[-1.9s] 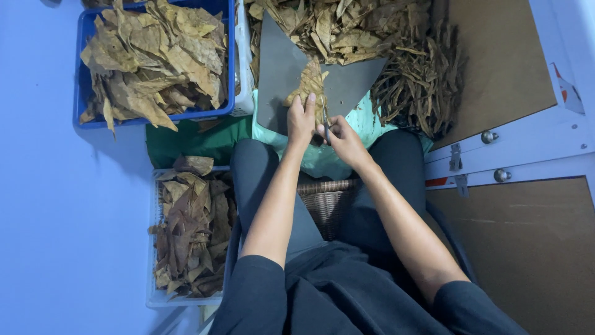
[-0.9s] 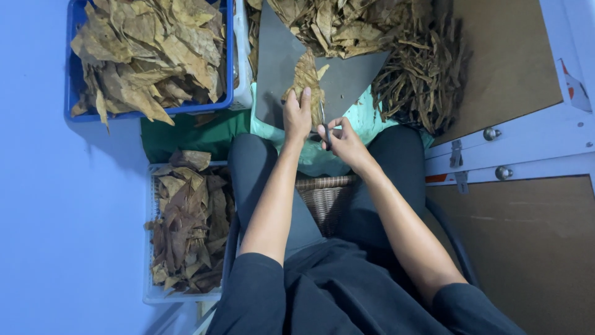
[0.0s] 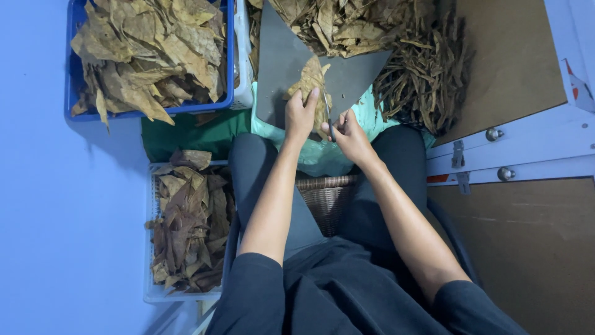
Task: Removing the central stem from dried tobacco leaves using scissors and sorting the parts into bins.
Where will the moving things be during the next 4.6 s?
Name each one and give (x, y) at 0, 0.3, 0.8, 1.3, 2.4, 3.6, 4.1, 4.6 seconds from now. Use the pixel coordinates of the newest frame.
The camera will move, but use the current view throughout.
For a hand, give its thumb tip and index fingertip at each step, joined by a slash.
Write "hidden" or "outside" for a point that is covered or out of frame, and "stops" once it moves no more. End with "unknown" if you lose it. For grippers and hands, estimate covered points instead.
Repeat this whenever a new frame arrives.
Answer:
black-handled scissors: (329, 121) (329, 118) (329, 118) (329, 116) (330, 113) (328, 109) stops
thin leaf stem: hidden hidden hidden hidden (335, 102) (334, 87) (333, 90) (333, 94)
left hand: (314, 88)/(308, 106) (318, 90)/(311, 104) (321, 92)/(311, 106) (315, 89)/(309, 103) (316, 92)/(310, 107) (312, 80)/(312, 85) stops
right hand: (322, 126)/(339, 125) (322, 122)/(338, 123) (323, 122)/(339, 122) (322, 121)/(338, 120) (321, 119)/(338, 118) (322, 111)/(337, 113) stops

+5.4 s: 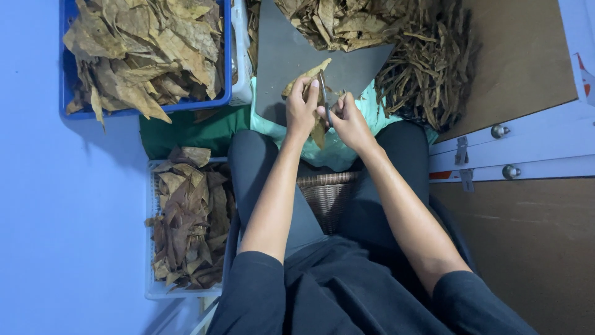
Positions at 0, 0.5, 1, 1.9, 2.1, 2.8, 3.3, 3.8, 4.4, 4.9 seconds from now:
black-handled scissors: (326, 104) (328, 103) (327, 92) (340, 79) (341, 81) (343, 88) stops
yellow-tan tobacco leaf: (306, 80) (306, 80) (310, 78) (290, 102) (288, 102) (303, 102) (236, 20) (80, 6) (91, 26) (91, 26)
tan tobacco leaf half: hidden hidden hidden (312, 81) (307, 85) (324, 93) (268, 22) outside hidden hidden
thin leaf stem: (335, 90) (336, 87) (335, 78) (371, 71) (365, 70) stops
left hand: (314, 83)/(316, 84) (315, 83)/(317, 84) (316, 76)/(316, 78) (280, 71)/(279, 70) (281, 78)/(276, 67) (289, 84)/(287, 74) (226, 27)/outside outside outside (331, 113)/(315, 92)
right hand: (321, 109)/(337, 110) (322, 108)/(337, 109) (319, 95)/(336, 96) (337, 92)/(339, 80) (318, 91)/(306, 62) (322, 93)/(326, 96) (272, 40)/(276, 3) outside outside (363, 87)/(358, 67)

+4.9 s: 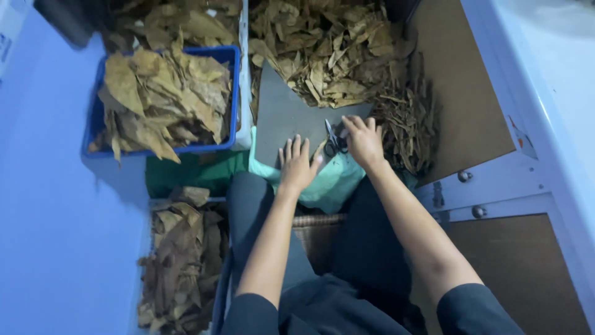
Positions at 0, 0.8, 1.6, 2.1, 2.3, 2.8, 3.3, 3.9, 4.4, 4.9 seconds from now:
black-handled scissors: (333, 140) (333, 140) (335, 120) (330, 120) (321, 120) (324, 122) (324, 122) (324, 122) (320, 124) (322, 136)
left hand: (321, 158)/(308, 140) (318, 163)/(307, 141) (317, 162)/(306, 140) (318, 163)/(306, 140) (318, 162)/(305, 140) (319, 162)/(306, 140) (319, 161)/(306, 139) (317, 162)/(306, 140) (312, 165)/(305, 140) (309, 167)/(306, 139)
right hand: (350, 137)/(344, 121) (340, 138)/(341, 133) (349, 114)/(357, 111) (335, 128)/(342, 124) (326, 129)/(330, 126) (377, 119)/(378, 117) (428, 118)/(432, 118) (315, 151)/(318, 133) (309, 152)/(314, 130) (313, 157)/(317, 137)

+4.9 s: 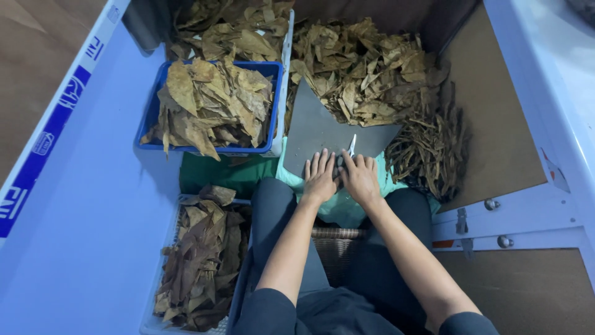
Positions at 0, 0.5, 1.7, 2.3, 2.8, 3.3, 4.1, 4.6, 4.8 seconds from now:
dark brown tobacco leaf: hidden hidden (227, 2) (313, 43) (348, 164) (332, 156) (323, 162) (322, 161) (318, 159)
left hand: (334, 180)/(333, 154) (327, 117)/(326, 94) (214, 7)/(212, 12) (289, 56)/(284, 62) (337, 174)/(335, 174) (334, 174)/(331, 175) (337, 175)/(327, 159) (341, 176)/(335, 157) (341, 175)/(335, 157)
right hand: (339, 171)/(344, 153) (331, 118)/(334, 112) (241, 29)/(240, 20) (328, 41)/(326, 36) (349, 148)/(363, 143) (336, 170)/(338, 167) (339, 160)/(345, 158) (343, 157)/(347, 158) (345, 163)/(349, 155)

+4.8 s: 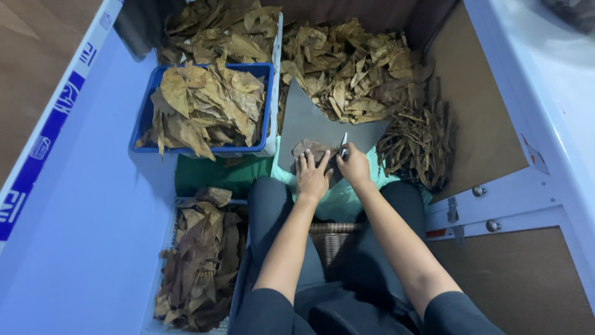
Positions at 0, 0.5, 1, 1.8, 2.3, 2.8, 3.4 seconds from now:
black-handled scissors: (343, 147) (352, 149) (346, 169) (334, 163) (336, 164) (353, 151) (357, 145)
right hand: (337, 157)/(341, 150) (348, 163)/(357, 158) (343, 176)/(355, 173) (335, 167)/(344, 166) (338, 167)/(346, 167) (351, 159)/(358, 151) (340, 162)/(347, 155)

